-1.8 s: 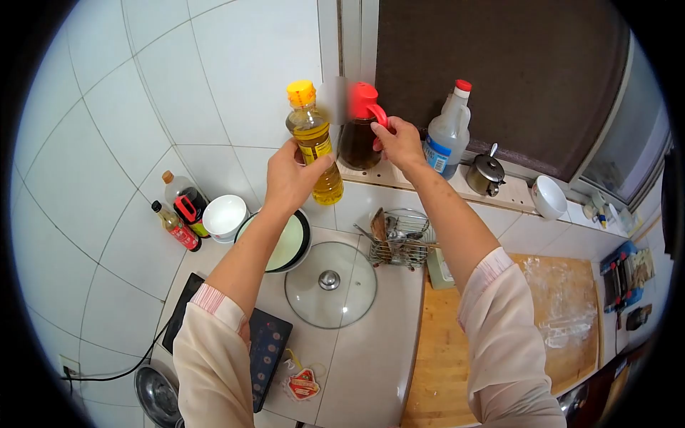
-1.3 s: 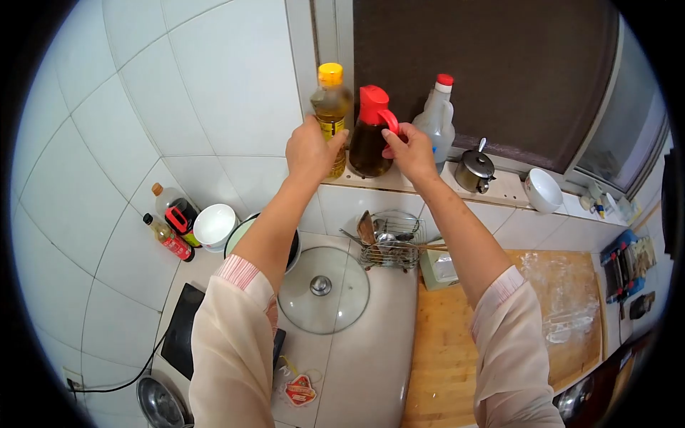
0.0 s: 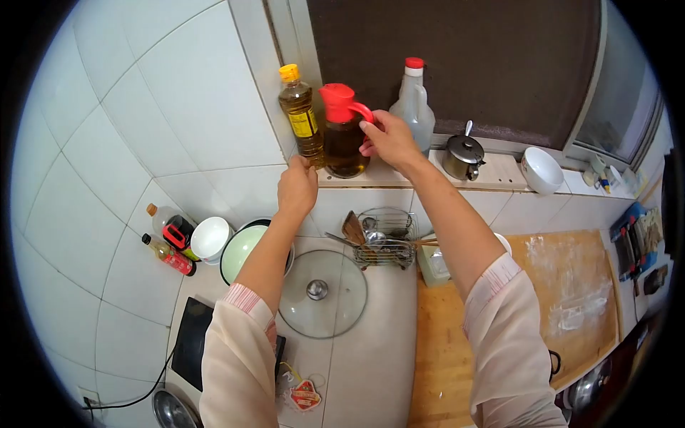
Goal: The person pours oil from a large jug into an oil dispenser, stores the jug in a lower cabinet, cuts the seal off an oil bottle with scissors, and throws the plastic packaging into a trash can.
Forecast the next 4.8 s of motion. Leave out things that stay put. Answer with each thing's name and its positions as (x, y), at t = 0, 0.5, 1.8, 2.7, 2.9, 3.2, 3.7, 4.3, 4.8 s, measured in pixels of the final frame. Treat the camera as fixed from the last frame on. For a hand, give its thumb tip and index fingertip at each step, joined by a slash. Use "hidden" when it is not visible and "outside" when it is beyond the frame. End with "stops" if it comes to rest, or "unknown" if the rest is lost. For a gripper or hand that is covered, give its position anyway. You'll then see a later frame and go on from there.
red and clear plastic packaging: (304, 394) (304, 394) (304, 394) (304, 394) (304, 394) (302, 390) (318, 391) (370, 406) (370, 410)
left hand: (314, 170)/(306, 168) (353, 169)/(337, 172) outside (326, 422)/(284, 416) (321, 406)/(276, 399) (313, 391)/(275, 383) (313, 389)/(304, 386) (344, 398)/(346, 396) (348, 414)/(356, 413)
right hand: (361, 124)/(361, 125) (430, 159)/(425, 158) (511, 389)/(519, 377) (346, 399)/(341, 378) (304, 388)/(296, 366) (291, 385)/(279, 378) (314, 397)/(305, 393) (365, 406)/(357, 398) (360, 412)/(356, 410)

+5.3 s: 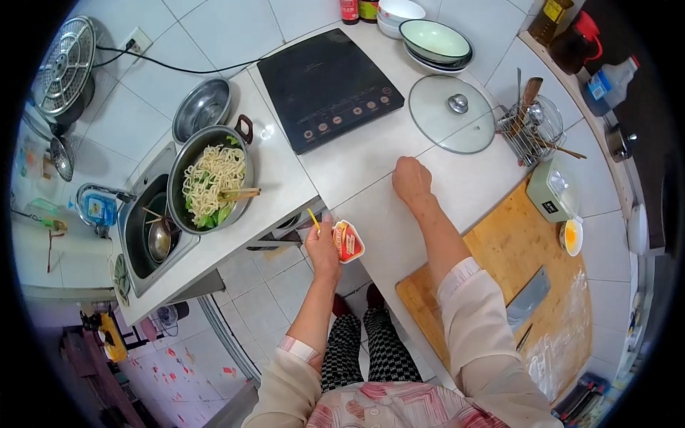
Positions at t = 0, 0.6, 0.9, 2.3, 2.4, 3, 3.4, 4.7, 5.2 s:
red and clear plastic packaging: (346, 241) (320, 263) (228, 321) (186, 363) (189, 362) (166, 330) (174, 317) hidden hidden
left hand: (326, 216)/(331, 225) (290, 243)/(304, 248) (202, 314)/(213, 314) (182, 367)/(182, 365) (185, 365)/(185, 364) (159, 334)/(161, 333) (166, 322)/(171, 322) (154, 334)/(159, 333) (163, 293)/(170, 293)
right hand: (397, 173)/(401, 172) (307, 264)/(310, 260) (217, 327)/(221, 323) (168, 314)/(174, 316) (169, 311)/(175, 312) (174, 311)/(178, 313) (182, 318)/(187, 320) (235, 349)/(240, 348) (304, 347)/(306, 347)

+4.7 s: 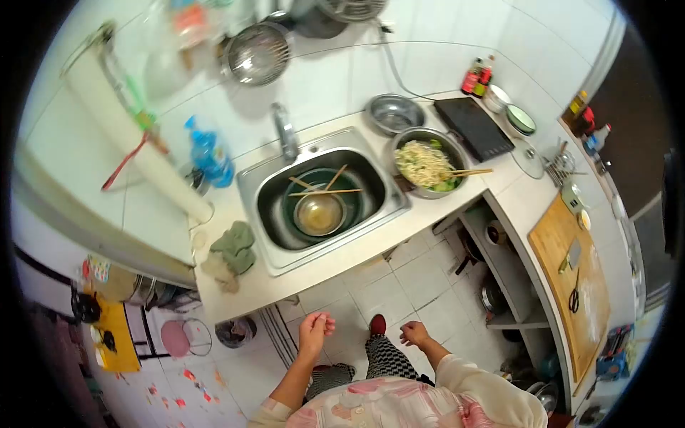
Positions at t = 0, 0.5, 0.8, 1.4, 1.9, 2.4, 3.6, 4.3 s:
black scissors: (575, 295) (575, 295) (575, 295) (575, 295) (575, 295) (574, 290) (512, 392) outside
left hand: (323, 316)/(329, 315) (392, 245)/(394, 247) (378, 199)/(378, 199) (494, 212)/(500, 207) (489, 236)/(486, 233) (506, 227)/(503, 225) (521, 288)/(518, 290) (577, 345)/(577, 343)
right hand: (400, 328)/(400, 329) (465, 307)/(463, 309) (466, 275)/(460, 281) (479, 204)/(468, 197) (539, 254)/(535, 255) (577, 275)/(579, 276) (525, 384)/(520, 391) outside

